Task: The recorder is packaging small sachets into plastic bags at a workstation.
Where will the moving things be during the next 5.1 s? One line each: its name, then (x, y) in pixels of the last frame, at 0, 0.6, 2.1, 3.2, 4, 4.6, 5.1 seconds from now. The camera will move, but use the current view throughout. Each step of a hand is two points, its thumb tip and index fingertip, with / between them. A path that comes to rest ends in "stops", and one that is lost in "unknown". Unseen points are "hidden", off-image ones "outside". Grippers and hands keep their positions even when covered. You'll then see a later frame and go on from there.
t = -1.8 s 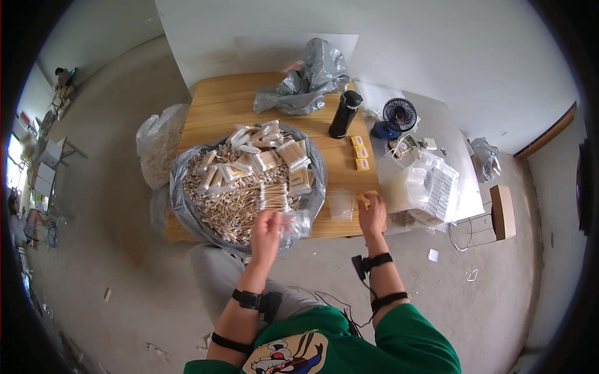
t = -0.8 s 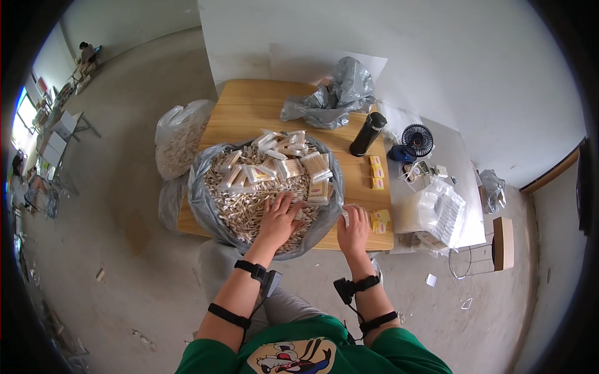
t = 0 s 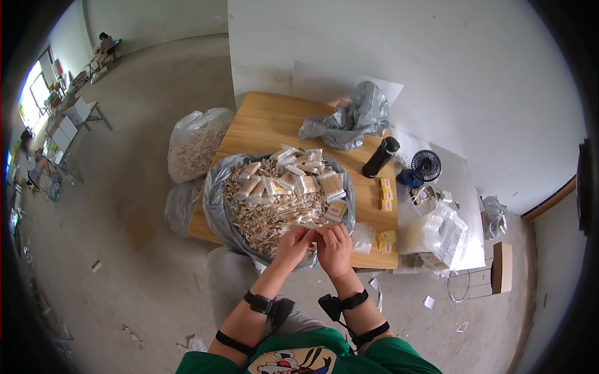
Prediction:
small clear plastic bag: (314, 232) (309, 236) (305, 224) (296, 232) (272, 222) (269, 217) (259, 219)
yellow paper label: hidden hidden hidden hidden (272, 224) (277, 219) (293, 217)
bundle of cotton swabs: (314, 237) (310, 241) (305, 229) (302, 233) (313, 218) stops
left hand: (312, 230)/(315, 237) (308, 242)/(305, 247) (297, 226)/(293, 223) (290, 219)/(288, 226) (260, 210)/(255, 217) (261, 200)/(254, 206) (240, 205)/(239, 214)
right hand: (321, 235)/(321, 230) (316, 249)/(316, 242) (316, 226)/(314, 212) (317, 220)/(314, 223) (324, 207)/(327, 212) (282, 231)/(285, 215) (296, 220)/(295, 215)

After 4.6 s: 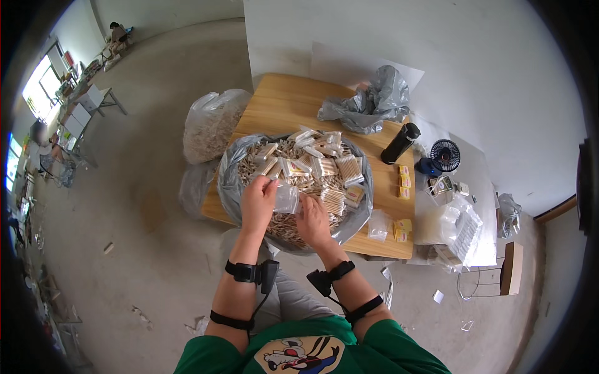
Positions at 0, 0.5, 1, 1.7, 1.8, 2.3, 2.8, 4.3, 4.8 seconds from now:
small clear plastic bag: (285, 198) (273, 200) (305, 219) (378, 224) stops
small clear plastic bag: (354, 195) (354, 195) (354, 195) (354, 195) (354, 195) (354, 195) hidden (328, 199) (326, 208)
yellow paper label: (293, 201) (309, 199) (401, 228) stops
bundle of cotton swabs: (354, 195) (354, 195) (354, 195) (354, 195) (354, 195) (354, 195) hidden (328, 199) (326, 208)
left hand: (278, 181)/(270, 186) (256, 186)/(254, 195) (293, 202)/(292, 208) (325, 217)/(321, 220) (317, 211)/(312, 213) (340, 217)/(345, 198) (330, 218)/(328, 196) (329, 201)/(329, 206) (328, 213)/(323, 213)
right hand: (298, 214)/(301, 197) (313, 203)/(312, 198) (404, 236)/(408, 231) (376, 244)/(380, 237) (385, 236)/(389, 231) (362, 226)/(369, 211) (356, 209)/(355, 194) (333, 212)/(332, 203) (332, 220)/(330, 212)

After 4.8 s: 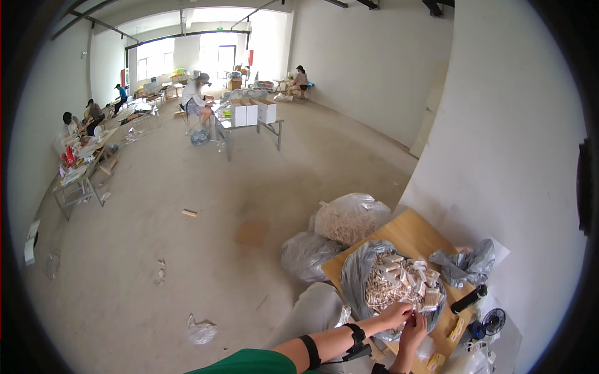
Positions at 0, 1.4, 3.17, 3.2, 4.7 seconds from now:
small clear plastic bag: (415, 308) (408, 296) (401, 292) (401, 292) (396, 291)
bundle of cotton swabs: (415, 308) (405, 300) (397, 297) (397, 297) (404, 309)
left hand: (412, 313)/(408, 312) (402, 298)/(398, 296) (401, 287)/(398, 284) (401, 288)/(398, 284) (394, 276)/(384, 279)
right hand: (412, 318)/(414, 312) (412, 302)/(418, 299) (404, 289)/(406, 288) (404, 288)/(406, 288) (419, 300)/(414, 306)

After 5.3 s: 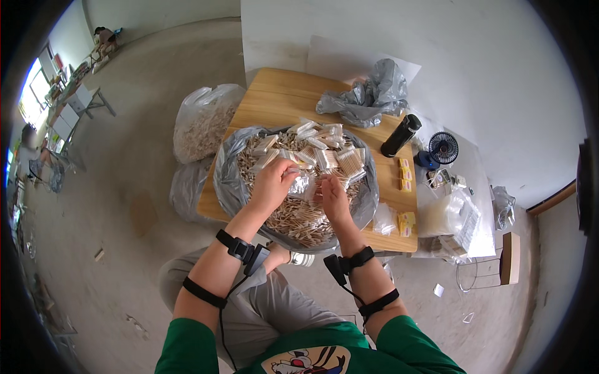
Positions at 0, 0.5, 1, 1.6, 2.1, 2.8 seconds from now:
small clear plastic bag: (301, 184) (289, 176) (295, 181) (302, 181) (334, 202) (377, 215)
yellow paper label: (308, 185) (313, 190) (389, 195) (402, 227) (405, 220) (405, 220)
left hand: (298, 174)/(293, 168) (280, 166)/(277, 161) (284, 172)/(279, 172) (286, 173)/(282, 172) (319, 193)/(316, 190) (328, 206)/(327, 200)
right hand: (320, 185)/(320, 178) (315, 191)/(316, 185) (395, 204)/(392, 200) (411, 233)/(409, 230) (403, 232)/(405, 228) (385, 221)/(392, 220)

